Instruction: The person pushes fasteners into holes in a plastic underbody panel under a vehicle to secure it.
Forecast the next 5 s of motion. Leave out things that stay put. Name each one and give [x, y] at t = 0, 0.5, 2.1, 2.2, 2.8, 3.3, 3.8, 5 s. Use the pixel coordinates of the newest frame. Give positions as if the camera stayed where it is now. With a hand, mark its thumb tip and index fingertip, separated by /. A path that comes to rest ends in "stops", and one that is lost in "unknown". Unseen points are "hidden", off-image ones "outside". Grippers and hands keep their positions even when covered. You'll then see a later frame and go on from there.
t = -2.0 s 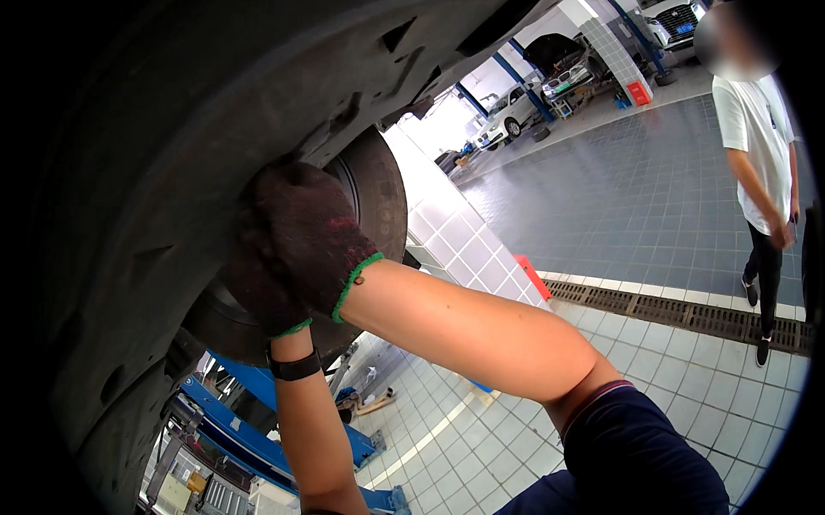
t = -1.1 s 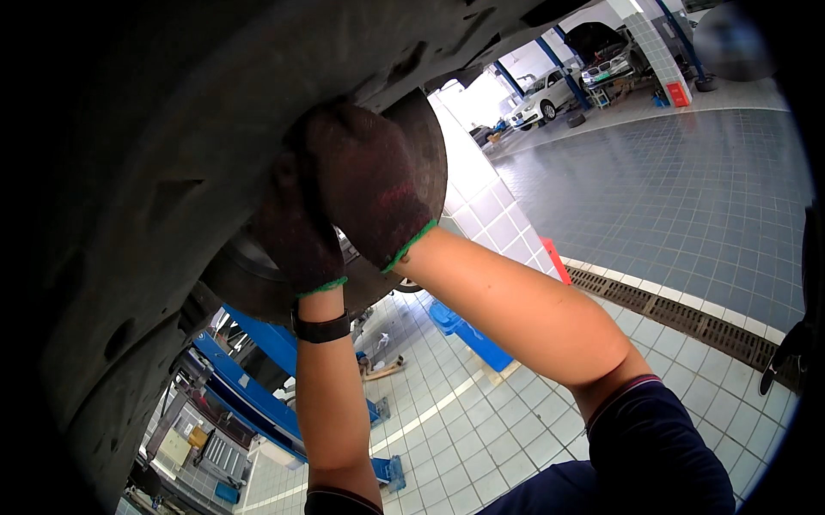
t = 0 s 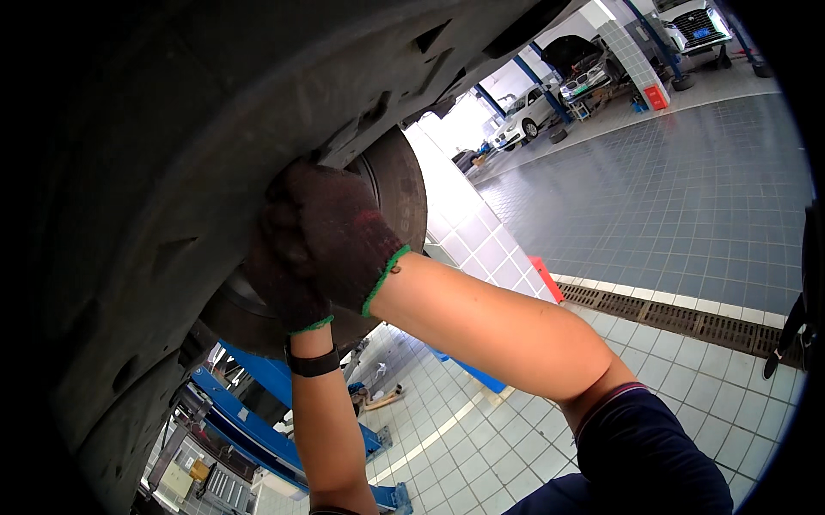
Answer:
small metal bolt: hidden hidden hidden hidden [539, 336] [531, 205] [451, 125] [390, 74]
left hand: [264, 228]/[281, 210] [273, 220]/[298, 202] [538, 404]/[546, 412] [531, 409]/[541, 418] [524, 339]/[534, 353] [406, 126]/[389, 94] [414, 123]/[388, 101] [417, 110]/[408, 106]
right hand: [282, 203]/[286, 189] [280, 206]/[286, 193] [548, 408]/[546, 397] [547, 414]/[547, 405] [549, 338]/[551, 327] [541, 215]/[545, 198] [479, 124]/[486, 104] [408, 94]/[420, 75]

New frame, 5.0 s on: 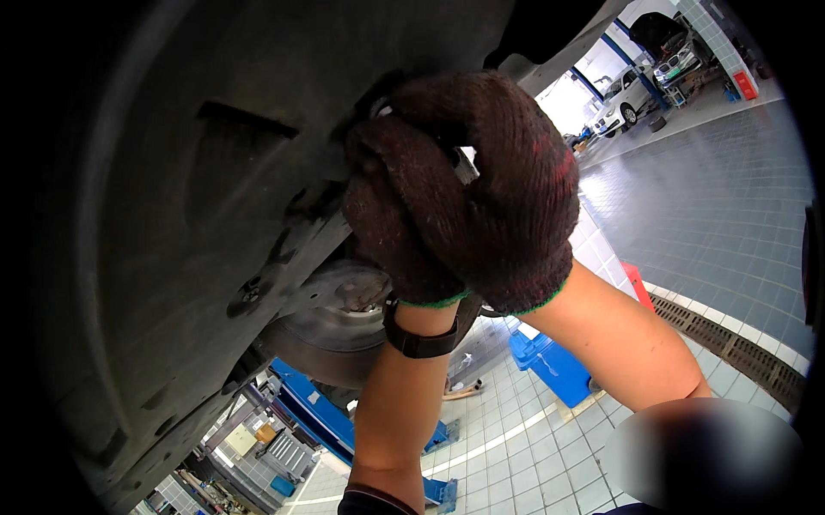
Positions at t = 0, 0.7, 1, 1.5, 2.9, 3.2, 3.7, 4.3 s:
small metal bolt: [383, 111] hidden hidden hidden hidden [404, 79] stops
small metal bolt: hidden hidden hidden hidden hidden hidden [549, 415] [563, 397]
left hand: [435, 158]/[432, 143] [396, 160]/[437, 148] [356, 159]/[407, 142] [339, 144]/[403, 149] [351, 177]/[383, 156] [397, 170]/[424, 152] [492, 374]/[570, 362] [565, 400]/[567, 380]
right hand: [384, 162]/[396, 126] [400, 143]/[412, 107] [401, 155]/[396, 117] [409, 166]/[412, 121] [397, 196]/[379, 143] [461, 220]/[441, 176] [564, 408]/[559, 392] [571, 385]/[559, 399]

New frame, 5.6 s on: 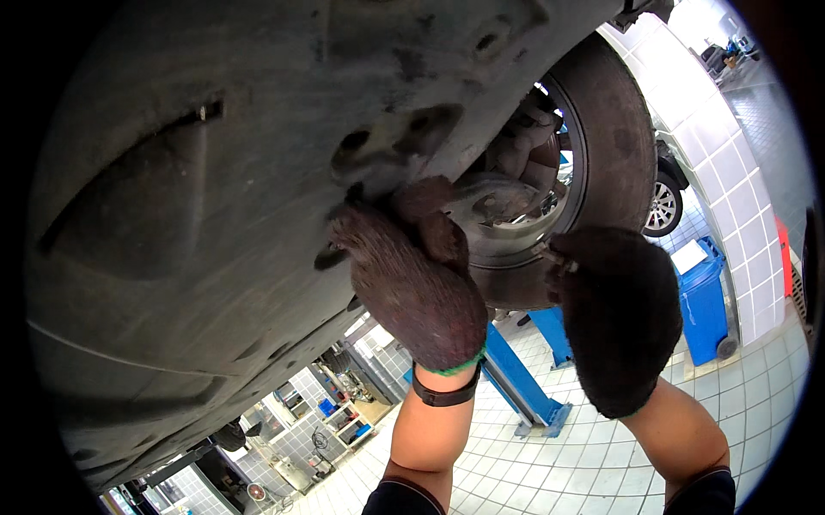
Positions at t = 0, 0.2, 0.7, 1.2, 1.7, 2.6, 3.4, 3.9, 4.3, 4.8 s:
small metal bolt: [557, 260] [501, 232] [448, 166] [520, 119] [516, 141] hidden hidden hidden hidden hidden
left hand: [433, 205]/[409, 204] [407, 205]/[385, 200] [357, 203]/[380, 194] [305, 245]/[345, 200] [390, 250]/[437, 239] [305, 370]/[306, 362] unknown
right hand: [568, 283]/[573, 249] [515, 258]/[516, 213] [476, 198]/[480, 157] [522, 145]/[541, 132] [527, 167]/[530, 144] [520, 301]/[521, 237] outside unknown

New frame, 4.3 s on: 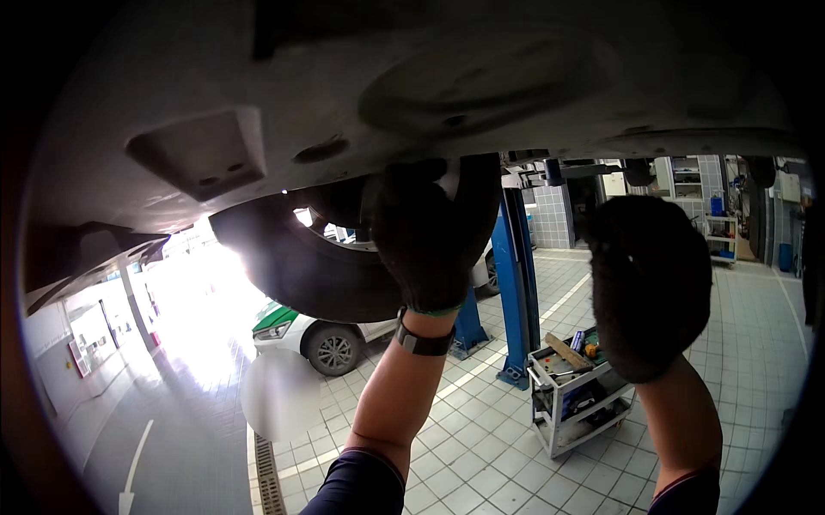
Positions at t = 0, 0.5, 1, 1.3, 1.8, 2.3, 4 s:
left hand: [456, 180]/[423, 151] [375, 188]/[357, 148] [300, 205]/[265, 179] [256, 183]/[269, 163] [273, 175]/[265, 151] [276, 175]/[275, 164] [291, 180]/[301, 145]
right hand: [578, 274]/[597, 215] [396, 227]/[411, 176] [283, 239]/[246, 208] [278, 208]/[239, 169] [257, 201]/[219, 177] [260, 195]/[229, 167] [228, 190]/[248, 193]

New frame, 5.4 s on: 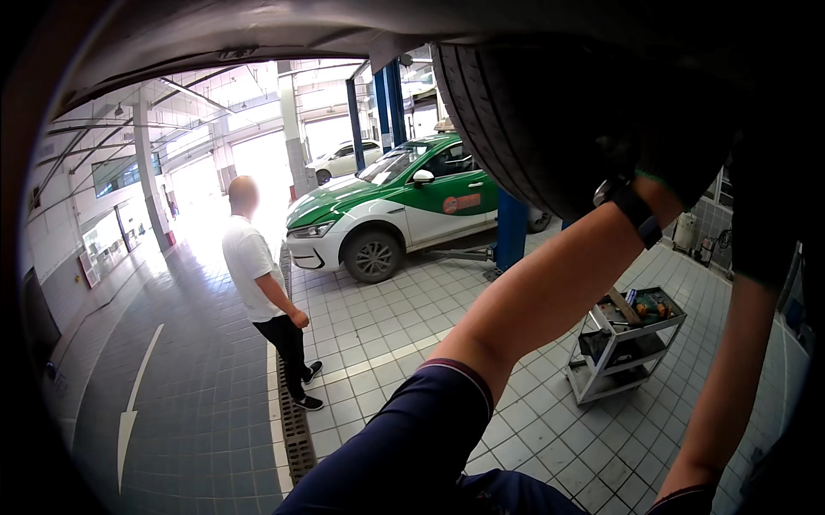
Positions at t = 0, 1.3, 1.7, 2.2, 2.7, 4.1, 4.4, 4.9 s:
left hand: [735, 127]/[731, 114] [733, 141]/[731, 124] [739, 128]/[737, 115] [705, 130]/[708, 103] [704, 122]/[700, 99] [640, 304]/[662, 320] [588, 412]/[606, 430] [599, 399]/[619, 431]
right hand: [753, 152]/[760, 131] [752, 151]/[763, 134] [759, 142]/[765, 130] [756, 137]/[749, 121] [737, 132]/[740, 123] [687, 293]/[686, 275] [613, 439]/[621, 427] [604, 448]/[616, 433]

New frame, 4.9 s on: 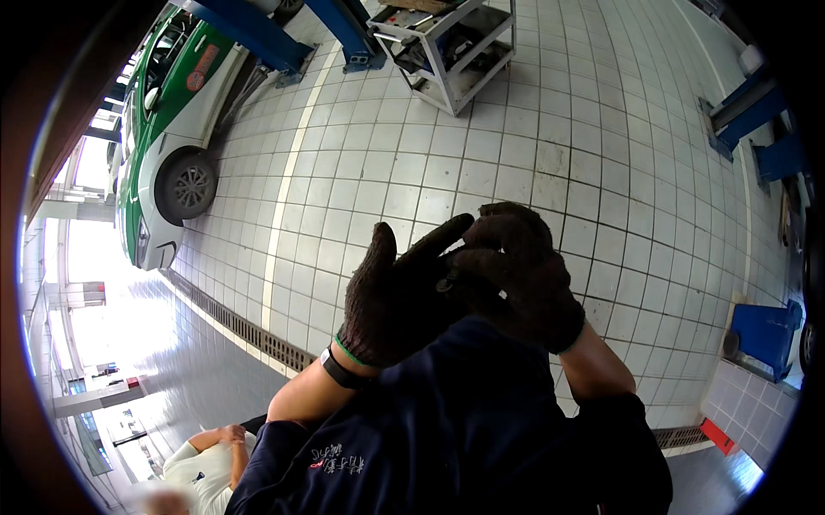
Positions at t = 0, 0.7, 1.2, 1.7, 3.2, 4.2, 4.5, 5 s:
left hand: [380, 222]/[476, 226] [430, 260]/[443, 265] unknown
right hand: [465, 284]/[463, 258] [451, 262]/[458, 256] [362, 255]/[362, 250] [291, 279]/[314, 233] unknown

